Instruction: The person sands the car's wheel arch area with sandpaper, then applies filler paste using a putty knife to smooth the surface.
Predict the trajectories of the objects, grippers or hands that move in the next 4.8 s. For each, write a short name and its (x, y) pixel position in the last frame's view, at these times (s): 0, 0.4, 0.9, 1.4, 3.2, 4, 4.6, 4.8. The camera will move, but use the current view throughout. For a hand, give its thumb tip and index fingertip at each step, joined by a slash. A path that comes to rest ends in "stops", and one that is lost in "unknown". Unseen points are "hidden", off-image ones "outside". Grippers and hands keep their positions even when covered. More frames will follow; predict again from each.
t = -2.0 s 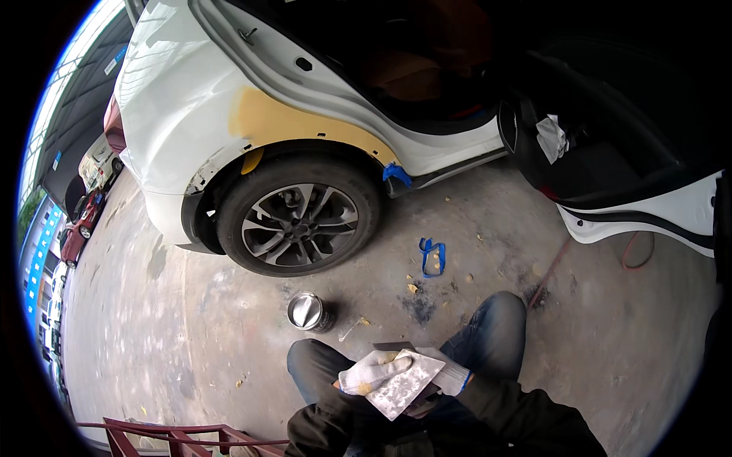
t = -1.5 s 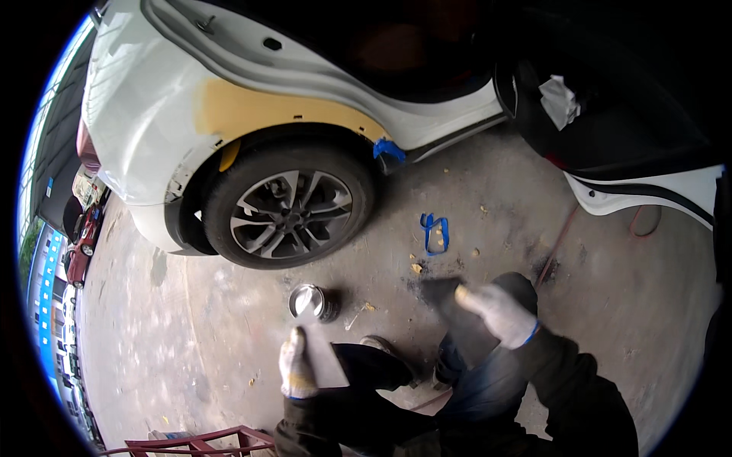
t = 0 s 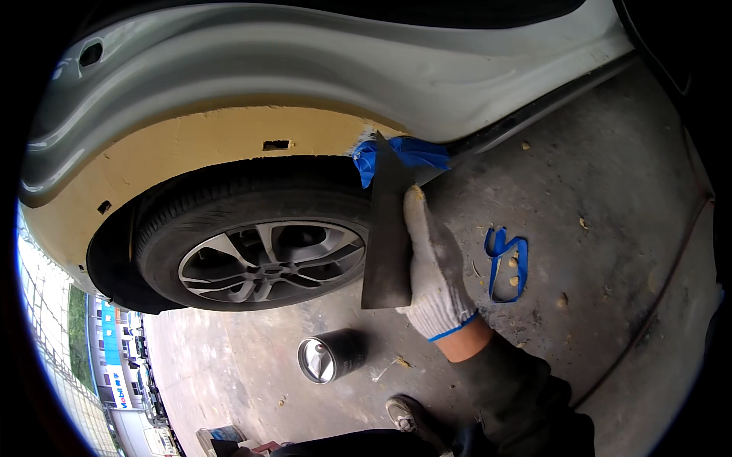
light gray metal putty scraper: hidden hidden (244, 450) (284, 455) (266, 456) (275, 443) stops
dark metal putty scraper: (388, 228) (360, 231) (395, 236) (375, 273) outside hidden hidden hidden
left hand: (239, 442)/(247, 448) (239, 446)/(246, 450) (241, 452)/(247, 456) (261, 429)/(276, 442) outside/(281, 450) (257, 449)/outside (244, 438)/outside (243, 439)/outside
right hand: (416, 193)/(385, 201) (385, 199)/(363, 218) (420, 199)/(396, 219) (390, 235)/(385, 237) (85, 305)/(44, 272) (248, 204)/(226, 116) (325, 163)/(385, 101) (259, 161)/(361, 105)

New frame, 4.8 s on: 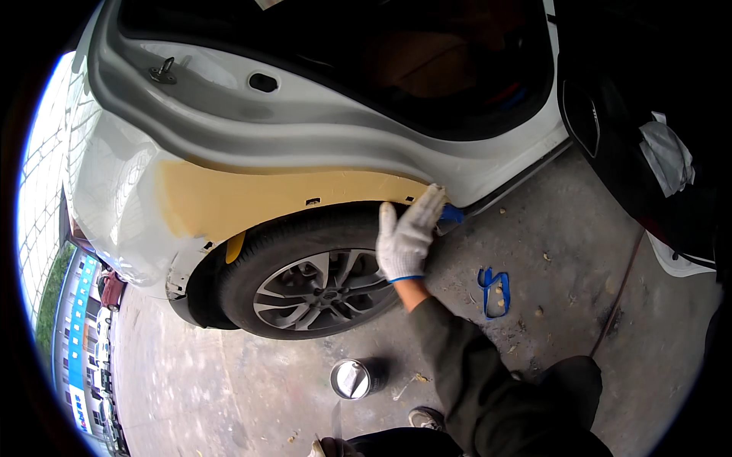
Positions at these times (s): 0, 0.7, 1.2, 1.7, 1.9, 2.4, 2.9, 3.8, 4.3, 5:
light gray metal putty scraper: (336, 432) (329, 454) (333, 453) (335, 454) (338, 453) (345, 451) (360, 446) (373, 448) (361, 453) (354, 448)
dark metal putty scraper: hidden (334, 426) (337, 425) (338, 425) (339, 422) (346, 424) (357, 418) (370, 420) (368, 428) (373, 440)
left hand: (307, 434)/(336, 452) (311, 435)/(331, 451) (311, 434)/(333, 439) (313, 436)/(335, 437) (312, 435)/(331, 445) (326, 435)/(351, 429) (347, 443)/(368, 432) (351, 441)/(373, 446) (346, 449)/(364, 454) (338, 447)/(363, 430)
right hand: (382, 206)/(437, 187) (416, 213)/(441, 188) (290, 209)/(289, 165) (313, 215)/(293, 173) (382, 210)/(375, 165) (248, 252)/(200, 202) (245, 243)/(193, 205) (249, 261)/(199, 220) (337, 228)/(301, 213) (439, 270)/(440, 243)

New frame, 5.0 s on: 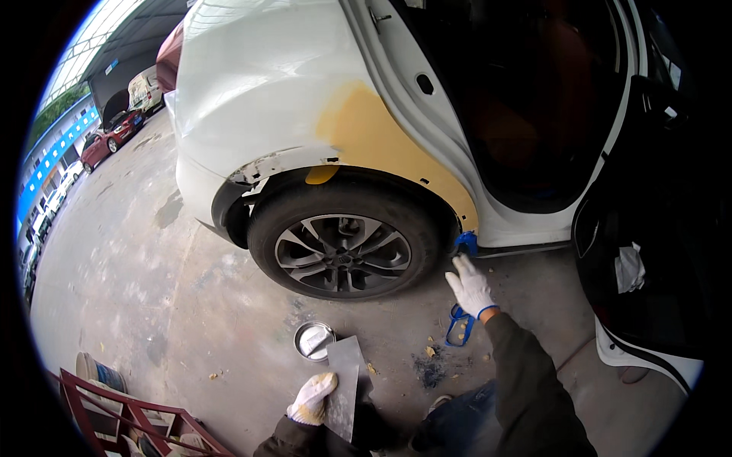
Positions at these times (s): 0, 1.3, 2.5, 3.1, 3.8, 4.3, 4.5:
light gray metal putty scraper: (342, 386) (343, 425) (352, 420) (355, 430) (388, 419) (307, 367) (218, 387)
dark metal putty scraper: (364, 383) (410, 384) (379, 409) (382, 420) (379, 377) (257, 332) (141, 342)
left hand: (332, 379)/(352, 373) (322, 411)/(339, 414) (362, 427)/(348, 407) (345, 408)/(349, 401) (384, 393)/(396, 397) (257, 339)/(280, 360) (178, 366)/(203, 377)
right hand: (448, 277)/(455, 260) (421, 376)/(412, 380) (378, 405)/(381, 399) (382, 416)/(384, 416) (389, 373)/(389, 376) (249, 318)/(261, 333) (134, 336)/(160, 359)

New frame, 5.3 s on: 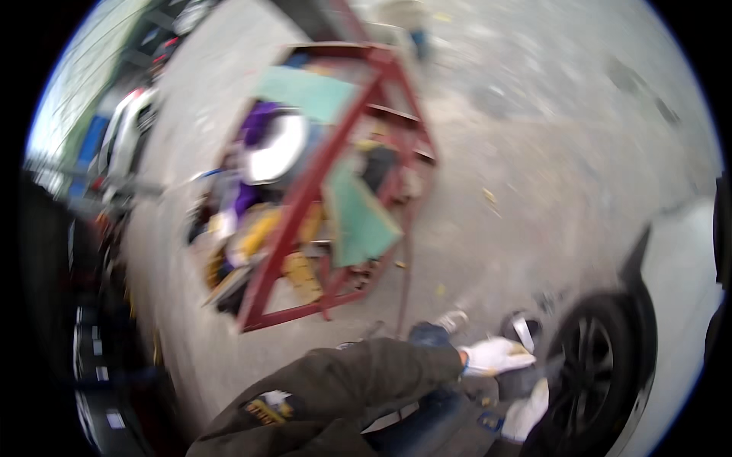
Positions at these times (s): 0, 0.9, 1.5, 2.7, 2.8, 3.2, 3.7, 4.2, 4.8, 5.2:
light gray metal putty scraper: (483, 391) (491, 344) (486, 333) (475, 324) (473, 321) (476, 323) (474, 322) (473, 326) (476, 330) (483, 341)
dark metal putty scraper: (526, 383) (500, 335) (496, 326) (470, 342) (470, 339) (485, 308) (483, 307) (483, 311) (484, 317) (494, 336)
white hardener tube with red cap: (523, 332) (523, 332) (543, 364) stops
round metal can lid: (522, 331) (522, 331) (522, 331) (520, 327) (519, 328) (514, 324) (519, 339) (528, 352) (536, 354) (539, 356)
left hand: (528, 358)/(523, 360) (491, 332)/(491, 332) (488, 318)/(487, 319) (478, 307)/(478, 307) (477, 303)/(477, 301) (479, 306)/(477, 306) (475, 306)/(476, 304) (475, 310)/(475, 310) (478, 314)/(477, 314) (484, 326)/(484, 327)
right hand: (545, 382)/(534, 373) (507, 332)/(501, 331) (541, 362)/(540, 362) (520, 341)/(522, 343) (519, 343)/(521, 346) (513, 338)/(513, 342) (517, 355)/(515, 357) (527, 365)/(528, 370) (530, 367)/(531, 372) (523, 359)/(523, 356)

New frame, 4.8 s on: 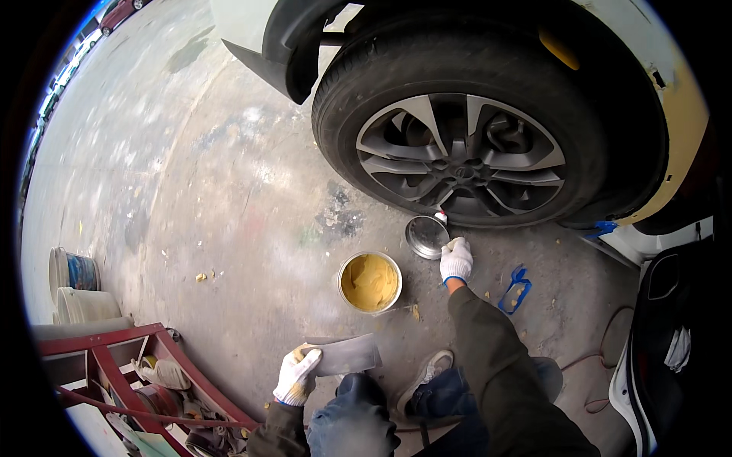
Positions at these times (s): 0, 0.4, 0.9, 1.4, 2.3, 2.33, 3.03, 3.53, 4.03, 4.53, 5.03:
light gray metal putty scraper: (344, 355) (365, 346) (370, 348) (370, 347) (368, 338) (367, 336) (390, 408) (418, 438) (430, 411) (324, 371) (336, 393)
dark metal putty scraper: (326, 340) (360, 326) (372, 270) (377, 270) (387, 272) (390, 272) (445, 396) (506, 383) (505, 345) (279, 339) (294, 362)
left hand: (317, 351)/(320, 350) (338, 344)/(343, 342) (366, 350)/(362, 344) (366, 347)/(361, 344) (362, 337)/(358, 333) (360, 334)/(356, 330) (351, 378)/(363, 365) (367, 426)/(377, 405) (379, 401)/(390, 389) (268, 369)/(283, 362) (266, 386)/(269, 380)
right hand: (443, 246)/(451, 246) (419, 270)/(418, 267) (378, 275)/(382, 272) (367, 273)/(367, 271) (394, 272)/(392, 264) (399, 271)/(395, 264) (477, 416)/(471, 417) (524, 406)/(525, 391) (514, 361)/(501, 351) (416, 296)/(406, 286) (440, 243)/(447, 250)

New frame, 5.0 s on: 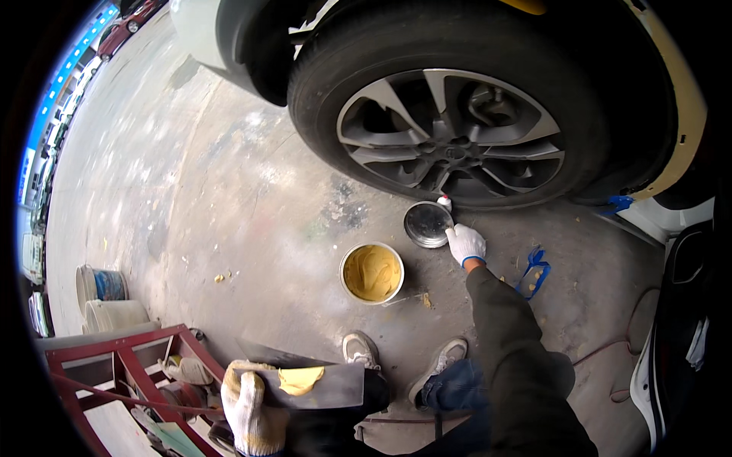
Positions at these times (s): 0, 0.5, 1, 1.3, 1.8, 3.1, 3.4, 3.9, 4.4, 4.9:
light gray metal putty scraper: (313, 386) (319, 390) (319, 388) (325, 382) (336, 372) (351, 340) (361, 341) (367, 348) (381, 353) (386, 375)
dark metal putty scraper: (274, 355) (280, 358) (279, 354) (283, 347) (291, 334) (293, 308) (395, 367) (309, 308) (329, 311) (342, 338)
white hardener tube with red cap: (444, 203) (444, 203) (444, 203) (439, 211) (445, 246) (448, 422) (450, 430) (449, 448) outside outside
round metal can lid: (429, 224) (372, 272) (376, 279) (376, 279) (376, 279) (376, 279) (376, 279) (376, 279) (376, 279) hidden
left hand: (246, 376)/(254, 371) (256, 379)/(268, 370) (264, 359)/(275, 356) (276, 359)/(294, 361) (273, 359)/(297, 375) (287, 336)/(300, 324) (296, 335)/(307, 318) (299, 339)/(308, 322) (315, 344)/(322, 332) (332, 368)/(341, 349)
right hand: (448, 229)/(456, 236) (396, 273)/(409, 276) (401, 249)/(409, 261) (428, 212)/(443, 214) (440, 238)/(440, 235) (456, 384)/(436, 354) (459, 383)/(445, 367) (457, 399)/(444, 374) (454, 412)/(442, 394) (432, 420)/(428, 399)

